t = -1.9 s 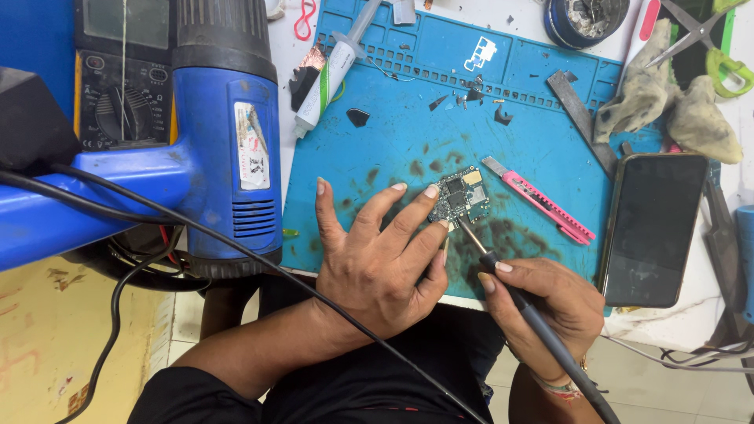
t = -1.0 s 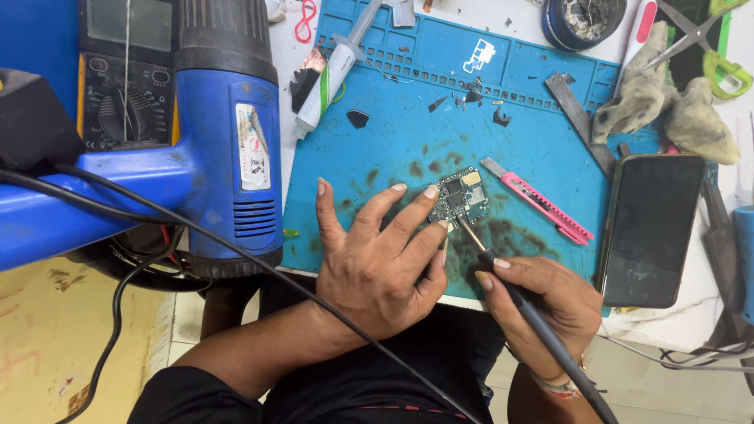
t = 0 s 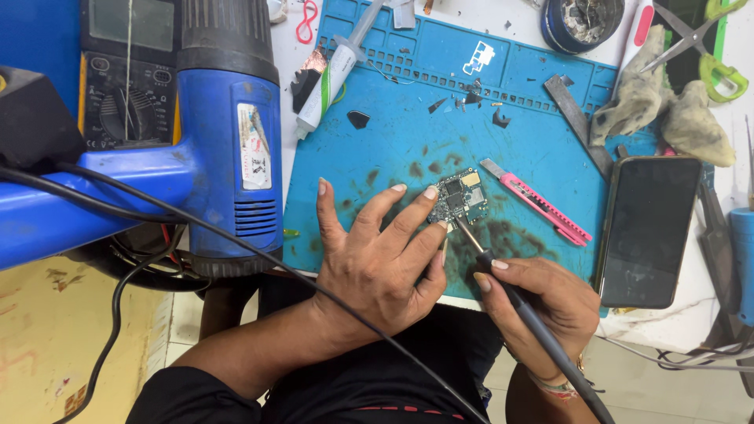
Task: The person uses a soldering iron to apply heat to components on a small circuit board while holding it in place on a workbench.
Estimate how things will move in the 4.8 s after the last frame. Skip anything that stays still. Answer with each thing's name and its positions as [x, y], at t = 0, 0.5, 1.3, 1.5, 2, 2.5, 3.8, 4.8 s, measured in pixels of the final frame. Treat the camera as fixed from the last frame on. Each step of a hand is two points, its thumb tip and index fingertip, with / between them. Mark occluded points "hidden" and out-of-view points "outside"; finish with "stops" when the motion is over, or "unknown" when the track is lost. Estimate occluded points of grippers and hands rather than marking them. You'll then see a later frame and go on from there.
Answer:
left hand: [441, 255]/[439, 223] [442, 256]/[439, 226] [446, 258]/[436, 237] [448, 260]/[438, 234] [449, 261]/[446, 231] [447, 263]/[443, 238] stops

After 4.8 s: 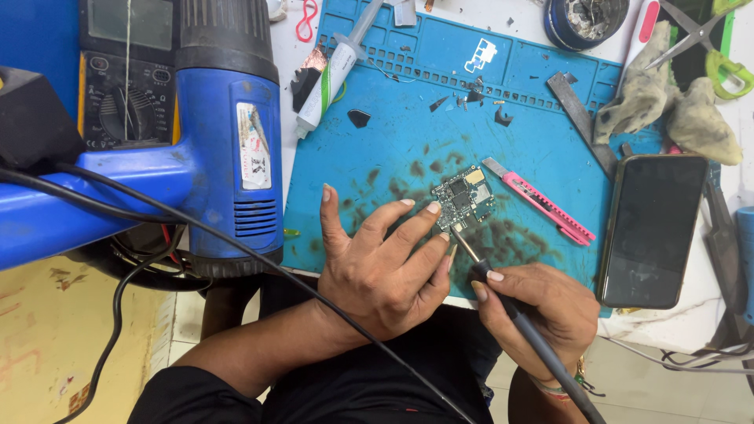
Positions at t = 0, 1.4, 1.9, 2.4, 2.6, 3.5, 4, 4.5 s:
soldering iron with dark grey handle: [521, 323] [519, 323] [518, 322] [518, 322] [518, 322] [533, 328] [535, 336] [536, 328]
left hand: [447, 260]/[438, 239] [447, 258]/[436, 240] [448, 258]/[437, 238] [443, 257]/[433, 241] [443, 257]/[433, 240] [439, 255]/[442, 222] [443, 262]/[436, 230] [439, 250]/[442, 225]
right hand: [480, 283]/[495, 274] [477, 282]/[492, 273] [476, 283]/[491, 273] [477, 282]/[491, 273] [475, 283]/[490, 274] [497, 283]/[510, 276] [500, 290]/[512, 285] [501, 286]/[517, 277]

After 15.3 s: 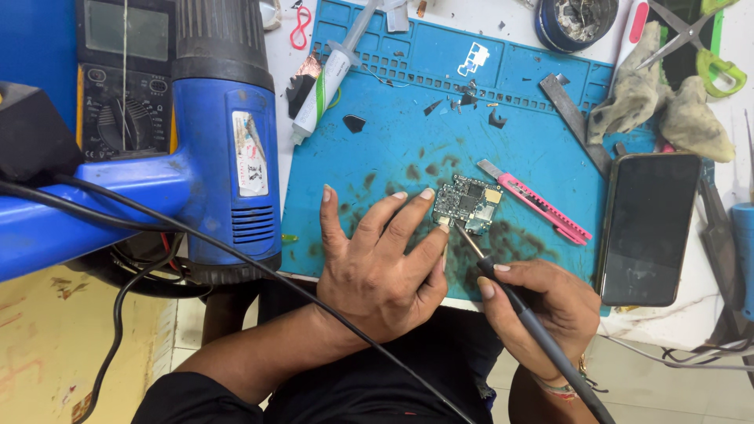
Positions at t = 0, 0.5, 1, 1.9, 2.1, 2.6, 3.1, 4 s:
soldering iron with dark grey handle: [528, 318] [528, 318] [529, 323] [476, 294] [491, 278] [567, 293] [564, 308] [547, 307]
small circuit board: [467, 204] [467, 204] [467, 204] [378, 187] [375, 188] [461, 202] [486, 197] [478, 198]
left hand: [443, 259]/[439, 229] [444, 260]/[440, 230] [442, 259]/[440, 230] [375, 255]/[363, 224] [372, 252]/[358, 223] [441, 258]/[437, 230] [455, 251]/[455, 220] [449, 253]/[447, 221]
right hand: [487, 279]/[502, 266] [487, 280]/[502, 268] [489, 283]/[502, 272] [435, 275]/[443, 256] [441, 266]/[449, 248] [524, 278]/[531, 265] [516, 272]/[528, 262] [504, 276]/[517, 262]

